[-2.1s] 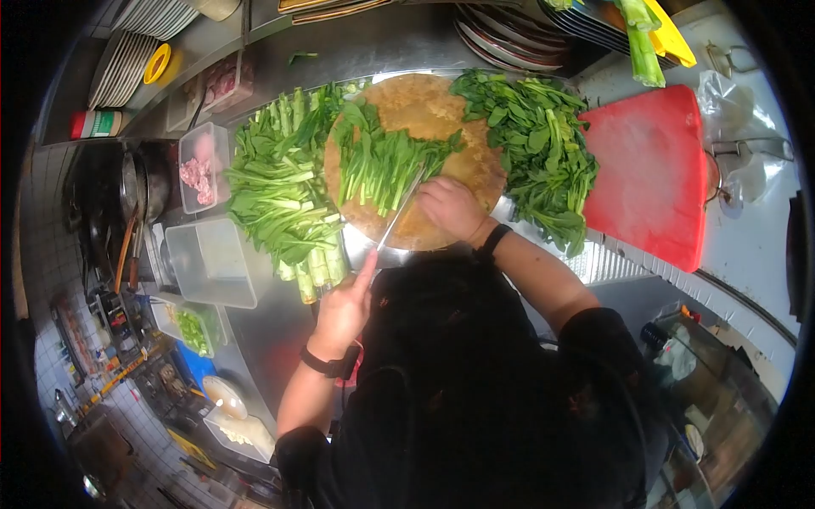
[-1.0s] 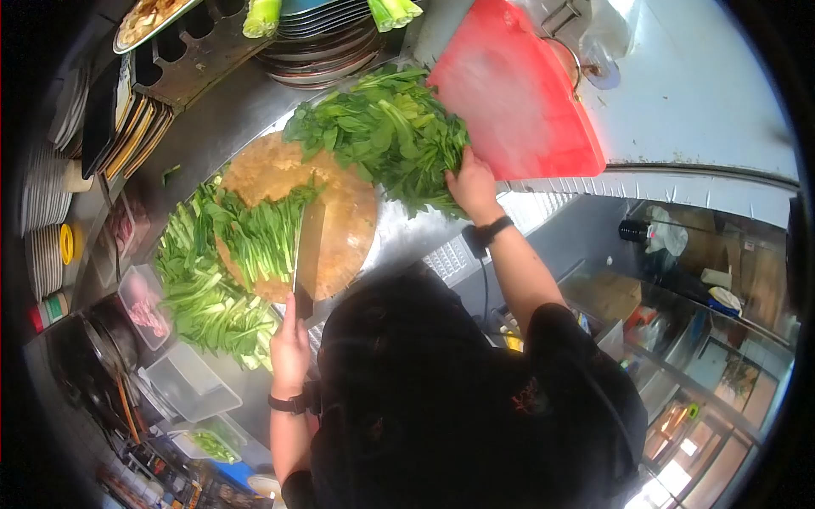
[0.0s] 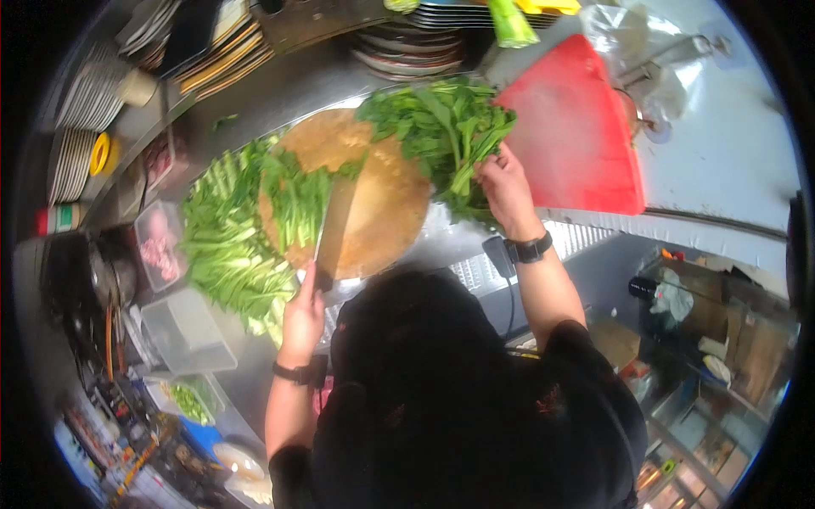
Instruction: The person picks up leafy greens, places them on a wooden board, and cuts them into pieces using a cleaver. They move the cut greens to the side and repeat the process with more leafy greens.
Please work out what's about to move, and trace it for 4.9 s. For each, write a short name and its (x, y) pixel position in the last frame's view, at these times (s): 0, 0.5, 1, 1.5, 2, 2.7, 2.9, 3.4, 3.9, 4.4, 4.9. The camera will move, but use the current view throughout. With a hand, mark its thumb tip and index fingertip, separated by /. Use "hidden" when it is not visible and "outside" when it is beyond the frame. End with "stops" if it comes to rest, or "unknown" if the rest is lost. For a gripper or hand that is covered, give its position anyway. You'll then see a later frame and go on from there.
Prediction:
cleaver with wooden handle: (335, 227) (334, 233) (334, 230) (329, 240) (338, 245) (338, 242) (346, 245) (352, 239) (350, 232) (345, 233) (383, 222)
bunch of sliced leafy greens: (297, 201) (297, 201) (297, 201) (297, 201) (297, 201) (297, 201) (297, 201) (297, 201) (297, 201) (297, 201) (320, 203)
leafy green stalks: (484, 137) (372, 189) (372, 185) (357, 183) (356, 184) (363, 186) (364, 186) (369, 183) (398, 173) (398, 173) hidden
left hand: (319, 294)/(310, 260) (321, 297)/(312, 261) (323, 297)/(314, 261) (323, 312)/(316, 278) (329, 326)/(325, 286) (328, 322)/(322, 285) (332, 323)/(332, 285) (327, 317)/(332, 278) (325, 305)/(327, 272) (326, 301)/(317, 266) (356, 289)/(354, 253)
right hand: (476, 164)/(475, 138) (401, 197)/(410, 165) (407, 197)/(399, 173) (360, 232)/(352, 227) (359, 231)/(355, 227) (375, 227)/(371, 222) (376, 229)/(371, 223) (377, 228)/(371, 222) (432, 232)/(428, 225) (519, 214)/(525, 208) (483, 225)/(480, 214)

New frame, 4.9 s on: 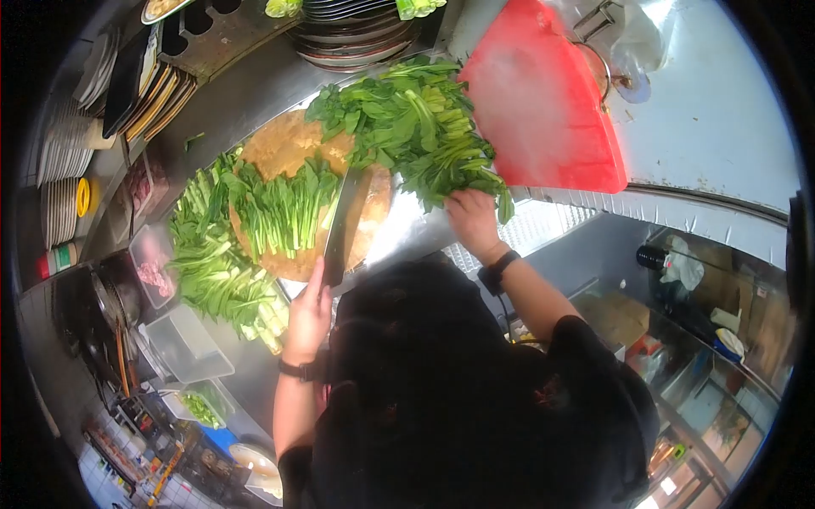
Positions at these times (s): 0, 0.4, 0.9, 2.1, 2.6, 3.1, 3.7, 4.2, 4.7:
cleaver with wooden handle: (344, 223) (301, 234) (298, 237) (306, 245) (307, 237) (333, 231) (307, 230) stops
bunch of sliced leafy greens: (280, 211) (258, 218) (264, 218) (264, 218) (264, 218) (279, 217) (267, 218) stops
leafy green stalk: hidden (465, 178) (342, 192) (325, 192) (327, 190) hidden hidden hidden hidden
left hand: (325, 292)/(317, 258) (305, 302)/(284, 271) (296, 300)/(277, 267) (300, 324)/(293, 289) (301, 304)/(289, 271) (318, 301)/(308, 267) (303, 297)/(284, 264) stops
right hand: (453, 212)/(449, 201) (459, 204)/(450, 197) (352, 226)/(329, 223) (335, 234)/(322, 225) (335, 235)/(326, 226) (489, 182)/(489, 168) (502, 201)/(510, 190) (496, 193)/(498, 178) (498, 179)/(496, 174)

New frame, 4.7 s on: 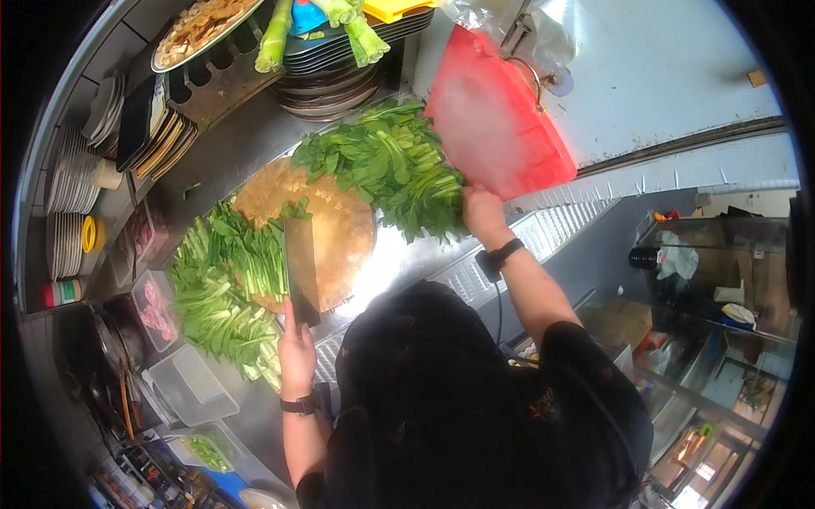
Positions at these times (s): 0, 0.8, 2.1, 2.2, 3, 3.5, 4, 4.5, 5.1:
cleaver with wooden handle: (301, 265) (297, 271) (308, 285) (309, 284) (303, 278) (312, 273) (305, 279) (309, 277) (315, 278)
leafy green stalk: (444, 188) (311, 215) (322, 221) (323, 221) (323, 228) (307, 217) (307, 217) hidden hidden
leafy green stalk: hidden hidden hidden hidden (389, 151) (387, 142) (330, 238) stops
left hand: (303, 330)/(284, 297) (305, 335)/(285, 307) (319, 358)/(306, 326) (319, 358)/(306, 326) (311, 349)/(295, 321) (320, 337)/(300, 306) (314, 342)/(294, 312) (313, 351)/(302, 319) (311, 361)/(306, 326)
right hand: (470, 201)/(468, 197) (337, 234)/(343, 226) (332, 270)/(321, 266) (332, 270)/(322, 267) (336, 274)/(323, 270) (393, 156)/(396, 143) (340, 255)/(326, 253) (343, 269)/(329, 265) (342, 269)/(335, 267)

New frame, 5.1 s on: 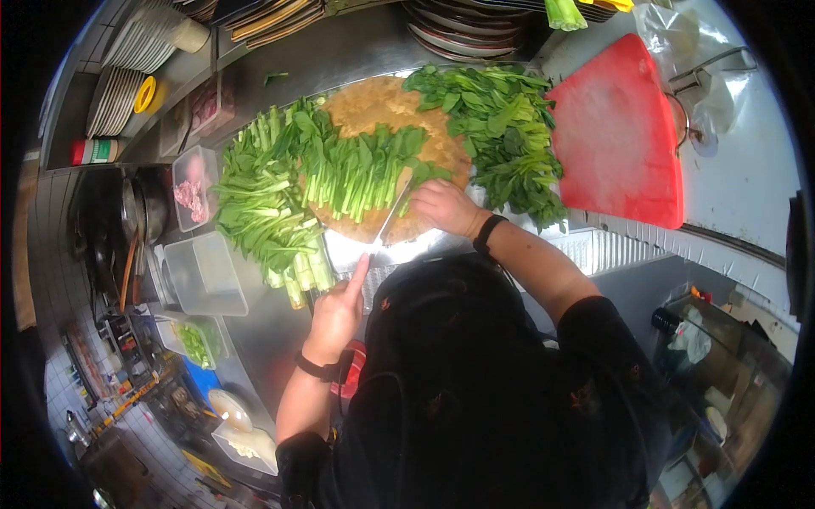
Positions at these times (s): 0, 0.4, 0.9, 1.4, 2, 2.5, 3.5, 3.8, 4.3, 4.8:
cleaver with wooden handle: (393, 210) (398, 208) (407, 211) (392, 200) (390, 201) (371, 205) (371, 216) (379, 216) stops
leafy green stalks: hidden hidden hidden hidden (544, 149) (476, 135) (411, 156) stops
left hand: (354, 293)/(366, 256) (361, 285)/(374, 247) (372, 280)/(375, 242) (366, 266)/(361, 226) (365, 266)/(360, 228) (354, 269)/(344, 232) (353, 290)/(353, 255) (355, 297)/(359, 263) (358, 287)/(360, 249) (354, 291)/(357, 258)
right hand: (422, 211)/(415, 206) (421, 212)/(415, 207) (512, 171)/(507, 157) (550, 179)/(544, 169) (559, 159)/(556, 142) (486, 171)/(479, 153) (399, 212)/(395, 205) (401, 214)/(397, 208) (402, 215)/(398, 209) (431, 189)/(423, 180)

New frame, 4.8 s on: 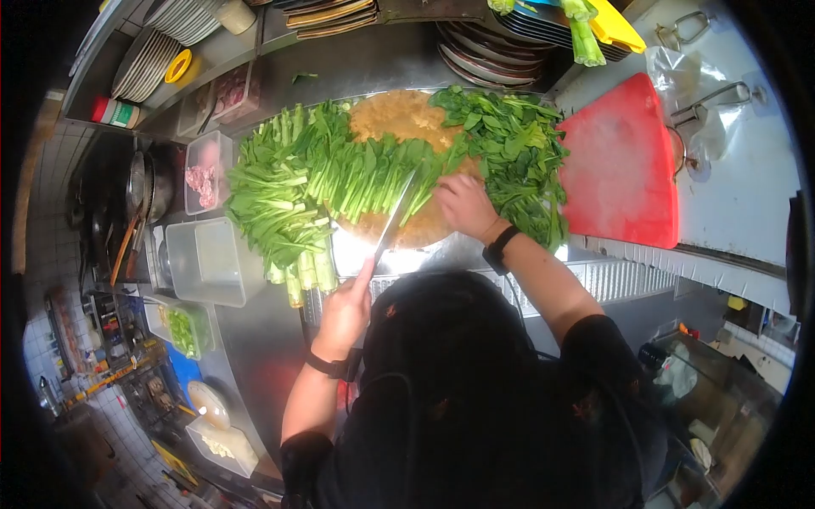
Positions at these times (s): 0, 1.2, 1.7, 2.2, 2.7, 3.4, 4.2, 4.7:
cleaver with wooden handle: (397, 214) (414, 212) (325, 189) (269, 153) stops
bunch of sliced leafy greens: (360, 174) (360, 174) (360, 174) (360, 174) (360, 174) (393, 168) (399, 163) (368, 168)
left hand: (362, 290)/(370, 256) (378, 283)/(393, 244) (326, 276)/(314, 242) (271, 214)/(263, 185) (316, 177)/(299, 161) (399, 179)/(347, 157) (397, 190)/(377, 148) (384, 189)/(368, 163)
right hand: (446, 201)/(439, 191) (433, 215)/(430, 210) (434, 214)/(432, 207) (449, 211)/(450, 203) (436, 211)/(442, 204) (424, 182)/(421, 188) (464, 178)/(468, 170) (449, 189)/(455, 178)

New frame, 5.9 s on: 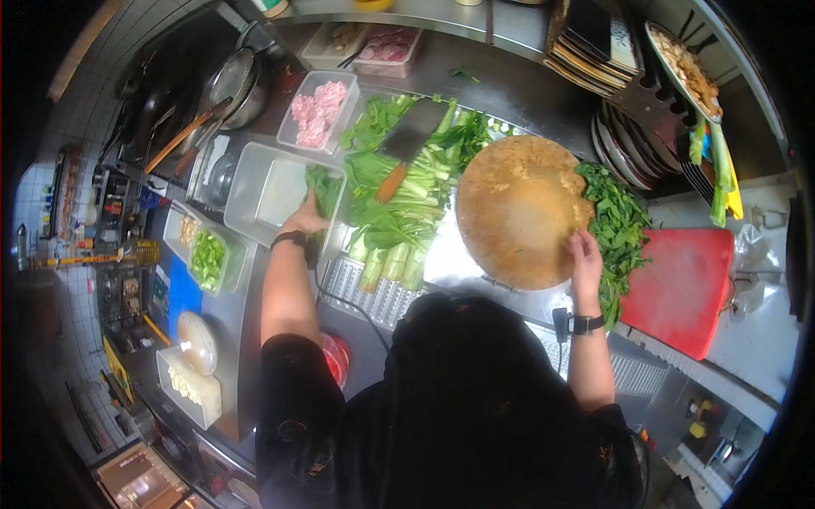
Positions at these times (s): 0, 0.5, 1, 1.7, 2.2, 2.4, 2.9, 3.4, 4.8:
cleaver with wooden handle: (413, 130) (415, 129) (406, 121) (501, 202) (502, 203) (503, 205) (503, 204) (497, 200) (472, 207)
handful of leafy greens: hidden hidden hidden (618, 288) (609, 290) (613, 295) (632, 283) (557, 215) (547, 204)
left hand: (335, 224)/(311, 188) (399, 186)/(400, 160) (410, 170)/(406, 147) (489, 274)/(477, 248) (488, 274)/(478, 247) (488, 275)/(476, 246) (485, 273)/(478, 246) (474, 276)/(467, 248) (453, 285)/(444, 259)
right hand: (573, 238)/(577, 230) (612, 298)/(613, 295) (615, 311)/(626, 302) (622, 305)/(632, 295) (582, 299)/(606, 287) (602, 301)/(606, 296) (629, 292)/(632, 273) (568, 264)/(558, 235) (525, 238)/(525, 236)

